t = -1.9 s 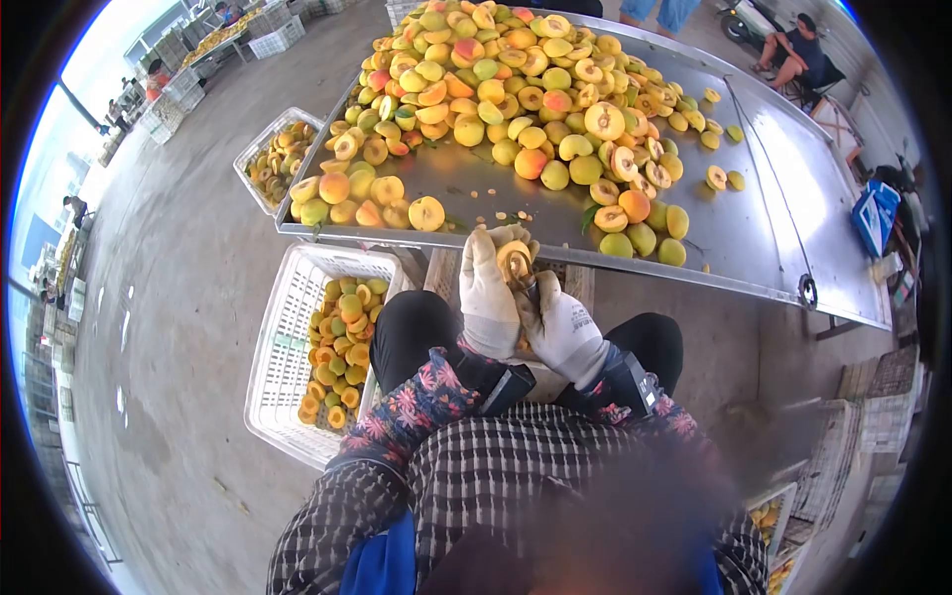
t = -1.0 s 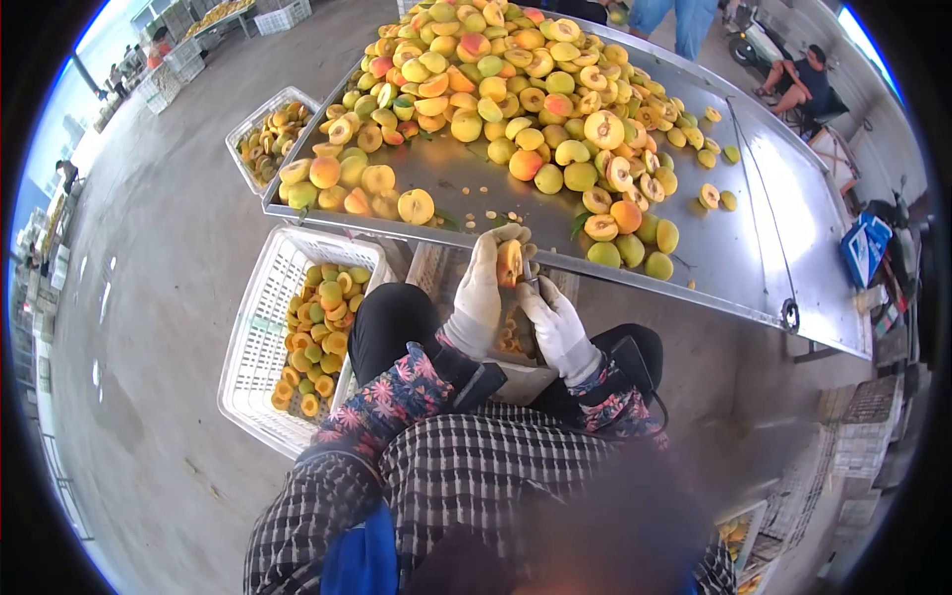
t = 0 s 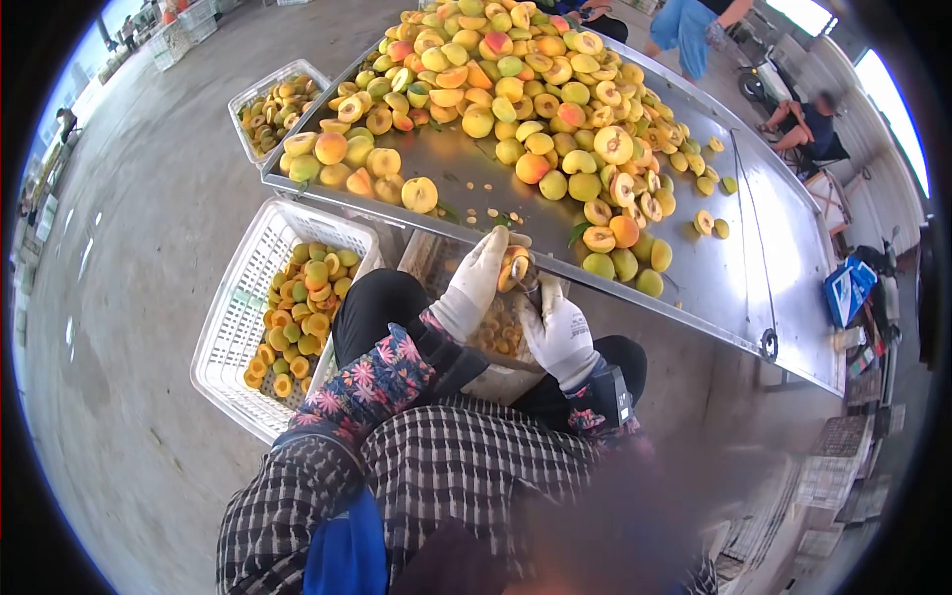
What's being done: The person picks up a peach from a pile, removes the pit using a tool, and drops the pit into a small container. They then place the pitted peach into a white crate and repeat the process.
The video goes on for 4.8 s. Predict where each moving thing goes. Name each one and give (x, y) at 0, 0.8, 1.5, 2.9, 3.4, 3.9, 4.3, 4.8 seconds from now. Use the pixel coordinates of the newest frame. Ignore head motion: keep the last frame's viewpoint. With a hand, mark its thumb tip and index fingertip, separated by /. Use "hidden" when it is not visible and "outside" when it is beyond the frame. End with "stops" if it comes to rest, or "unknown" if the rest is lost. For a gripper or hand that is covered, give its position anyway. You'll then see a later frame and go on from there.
metal pitting tool: (531, 286) (522, 283) (514, 298) (530, 296) (535, 298) (527, 316) (532, 313) (540, 324)
red-blushed peach half: (513, 268) (510, 262) (516, 275) (529, 283) (533, 281) hidden hidden hidden
orange-yellow peach half: (598, 238) (598, 238) (598, 238) (598, 238) (598, 238) (598, 238) (600, 240) (550, 203)
left hand: (500, 228)/(526, 243) (494, 229)/(521, 244) (507, 235)/(525, 266) (532, 231)/(532, 268) (532, 220)/(535, 257) (397, 187)/(385, 175) (616, 239)/(590, 221) (572, 197)/(567, 175)
right hand: (522, 302)/(535, 285) (511, 301)/(510, 298) (508, 314)/(508, 301) (531, 304)/(518, 326) (547, 302)/(527, 327) (530, 331)/(533, 316) (530, 339)/(529, 309) (537, 338)/(541, 328)

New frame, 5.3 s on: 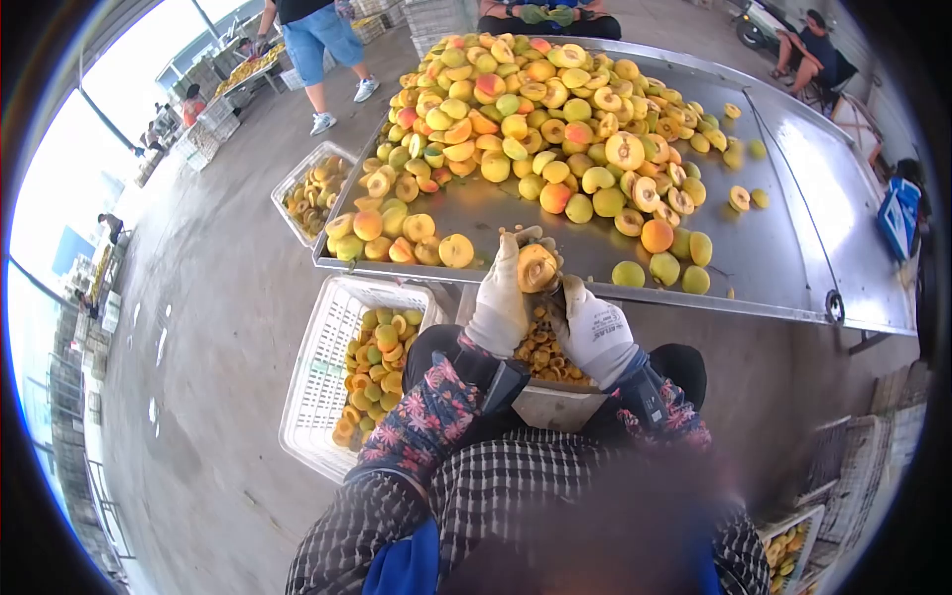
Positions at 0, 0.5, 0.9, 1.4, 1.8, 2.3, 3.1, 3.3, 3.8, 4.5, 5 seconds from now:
metal pitting tool: (553, 295) hidden hidden hidden (558, 299) (591, 309) (556, 324) (553, 324) (562, 323) (570, 345) (568, 341)
orange-yellow peach half: (535, 268) (514, 277) (522, 277) (532, 278) (540, 279) (577, 288) (553, 305) (555, 307) (560, 309) hidden hidden
left hand: (501, 234)/(535, 234) (502, 255)/(526, 245) (502, 251)/(521, 255) (529, 250)/(546, 262) (495, 247)/(517, 232) (537, 275)/(538, 254) (517, 254)/(555, 284) (518, 255)/(557, 284) (537, 250)/(560, 286) (588, 216)/(581, 203) (634, 234)/(626, 212)
right hand: (556, 310)/(563, 287) (537, 320)/(541, 290) (534, 321)/(540, 299) (543, 333)/(541, 306) (560, 319)/(559, 302) (589, 336)/(587, 320) (559, 337)/(556, 344) (554, 343)/(551, 335) (572, 333)/(557, 362) (578, 362)/(576, 341) (579, 363)/(575, 343)

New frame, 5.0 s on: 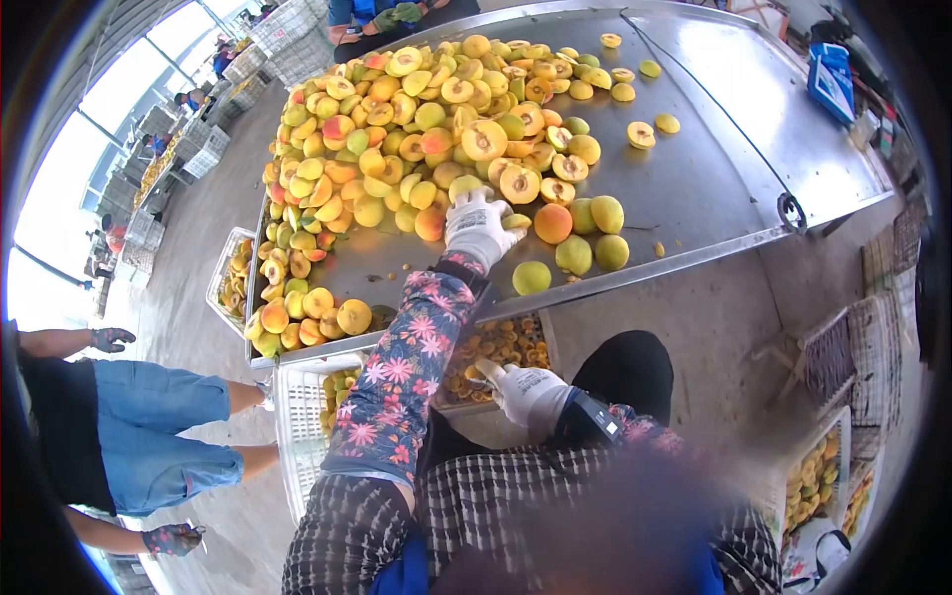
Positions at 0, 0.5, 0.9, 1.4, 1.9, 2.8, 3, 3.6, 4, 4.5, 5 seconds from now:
metal pitting tool: (482, 375) (469, 358) (427, 354) (436, 367) (441, 375) (444, 382) (446, 382) (470, 376) (491, 349) (480, 338) (424, 341)
yellow peach half: (515, 223) (389, 310) (401, 336) (409, 348) (426, 352) (442, 365) (443, 364) hidden hidden hidden hidden
yellow-green peach half: (466, 189) (466, 189) (466, 189) (466, 189) (466, 189) (466, 189) (466, 189) (466, 189) (487, 223) (424, 286) (416, 333)
left hand: (519, 232)/(504, 211) (356, 293)/(379, 286) (360, 325)/(383, 312) (367, 334)/(398, 326) (396, 329)/(428, 332) (414, 338)/(447, 353) (414, 334)/(447, 351) (337, 321)/(318, 301) (499, 240)/(493, 200) (384, 262)/(422, 251) (384, 318)/(419, 294)
right hand: (499, 394)/(491, 372) (487, 374)/(472, 348) (431, 372)/(433, 344) (439, 388)/(445, 359) (443, 394)/(444, 372) (444, 402)/(452, 408) (452, 396)/(454, 405) (480, 393)/(485, 389) (494, 367)/(486, 357) (485, 368)/(485, 339) (427, 360)/(429, 328)

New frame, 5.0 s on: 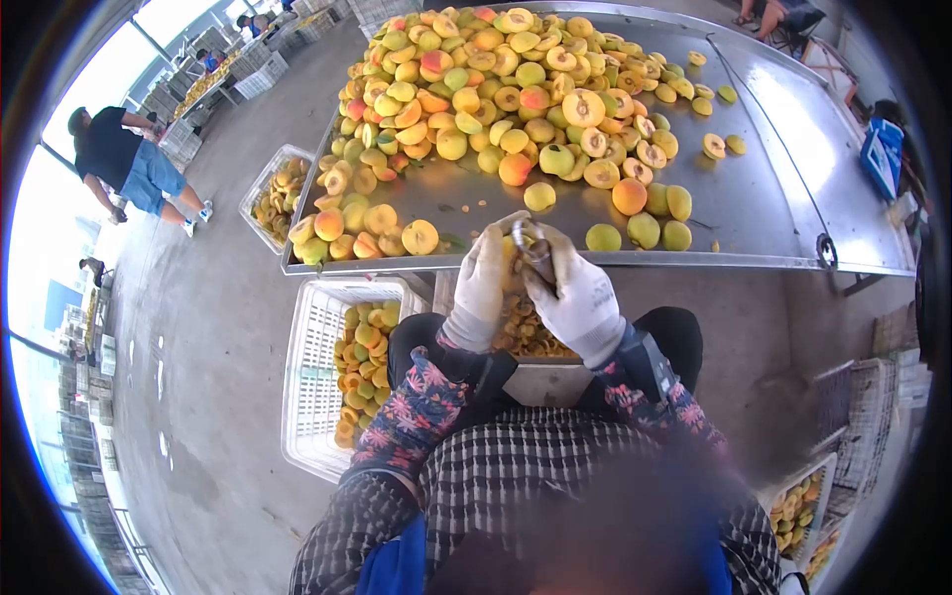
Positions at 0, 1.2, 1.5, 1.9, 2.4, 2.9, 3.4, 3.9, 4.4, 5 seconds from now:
metal pitting tool: (534, 250) (531, 284) (520, 296) (516, 296) (520, 305) (525, 313) (520, 309) (512, 310) (519, 314) (539, 319)
yellow-green peach half: (512, 250) hidden hidden (501, 272) (504, 284) (507, 290) (507, 288) (510, 288) (517, 287) hidden
left hand: (492, 223)/(521, 215) (492, 246)/(510, 254) (487, 247)/(504, 259) (459, 244)/(495, 250) (470, 252)/(499, 259) (490, 244)/(519, 265) (478, 255)/(509, 266) (492, 247)/(515, 267) (496, 238)/(525, 259) (460, 214)/(446, 189)
right hand: (531, 270)/(543, 239) (529, 306)/(526, 289) (516, 317)/(515, 293) (509, 311)/(519, 296) (518, 323)/(530, 302) (515, 337)/(520, 310) (514, 327)/(518, 312) (510, 324)/(510, 325) (536, 308)/(523, 341) (545, 338)/(544, 333)

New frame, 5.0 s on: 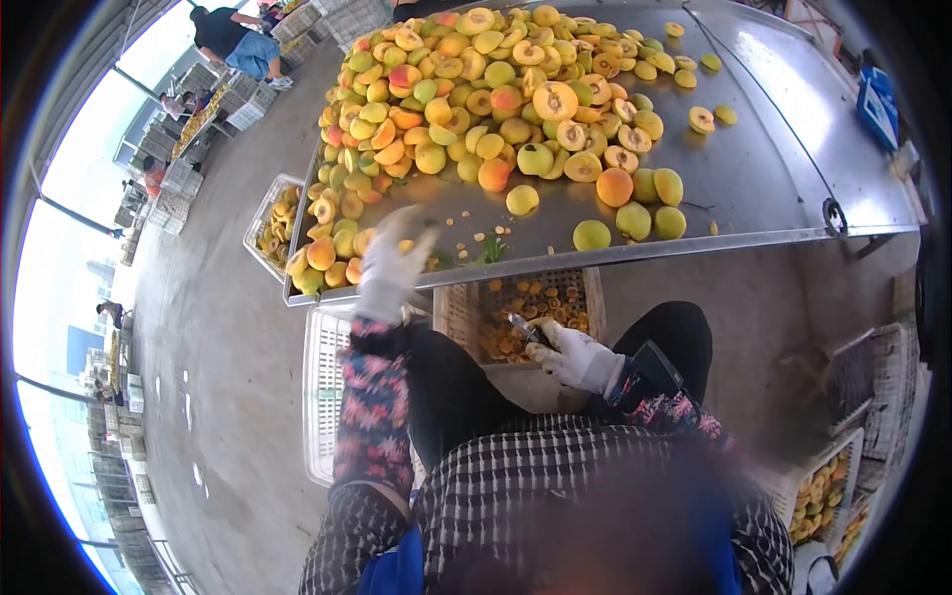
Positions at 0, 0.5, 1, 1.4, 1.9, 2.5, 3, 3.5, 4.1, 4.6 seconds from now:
metal pitting tool: (527, 329) (539, 316) (492, 283) (497, 302) (515, 305) (502, 309) (531, 323) (531, 317) (499, 272) (494, 298)
small yellow peach half: (522, 199) (510, 194) (473, 260) (480, 273) (493, 278) (501, 276) hidden hidden hidden hidden
red-orange peach half: (494, 174) (494, 174) (494, 174) (494, 174) (494, 174) (494, 174) (494, 174) (493, 181) (459, 255) (470, 275)
left hand: (431, 235)/(417, 211) (523, 195)/(517, 186) (424, 239)/(463, 230) (447, 246)/(477, 250) (461, 244)/(499, 268) (458, 237)/(498, 248) (390, 273)/(376, 259) (505, 195)/(495, 166) (417, 231)/(450, 217) (446, 251)/(468, 240)
right hand: (533, 349)/(535, 341) (545, 339)/(543, 335) (495, 307)/(504, 273) (504, 320)/(508, 291) (508, 324)/(512, 297) (516, 308)/(501, 329) (537, 347)/(548, 342) (536, 343)/(542, 336) (499, 302)/(512, 282) (487, 323)/(498, 289)

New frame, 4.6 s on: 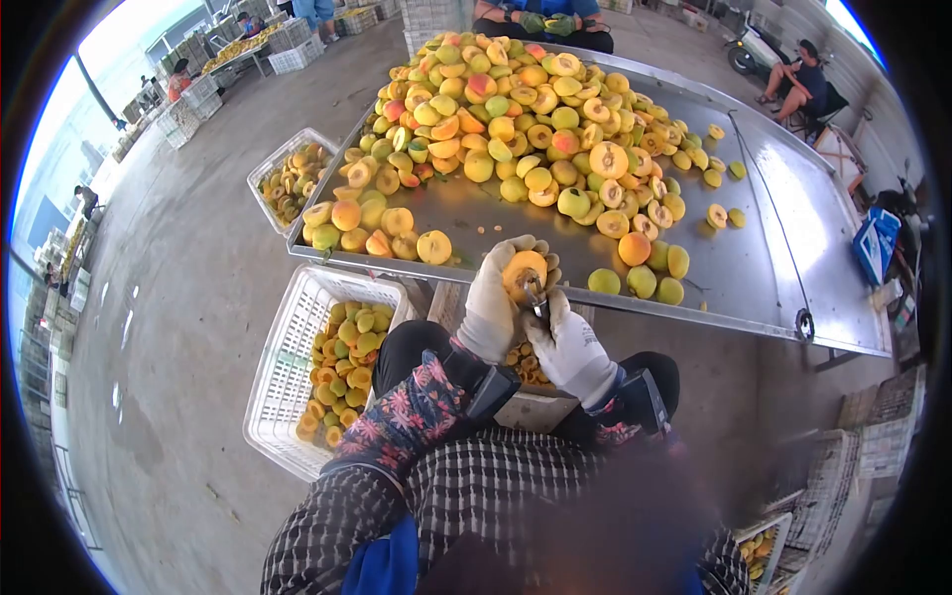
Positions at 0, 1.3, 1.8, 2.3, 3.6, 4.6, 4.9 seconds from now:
metal pitting tool: (538, 303) (550, 319) (564, 324) (578, 316) (546, 301) stops
red-orange peach half: (525, 277) (547, 286) hidden hidden hidden hidden hidden
greenish dimpled peach half: (573, 202) (573, 202) (573, 202) (580, 204) (533, 278) (538, 290) (541, 285)
left hand: (513, 248)/(532, 247) (537, 245)/(552, 257) (440, 237)/(427, 227) (586, 217)/(595, 185) (507, 244)/(540, 250) (543, 235)/(564, 275) (542, 232)/(563, 257)
right hand: (527, 323)/(542, 297) (562, 326)/(543, 343) (562, 362)/(560, 349) (570, 330)/(572, 333) (538, 316)/(555, 303) (540, 323)/(534, 315) (563, 311)/(541, 331)

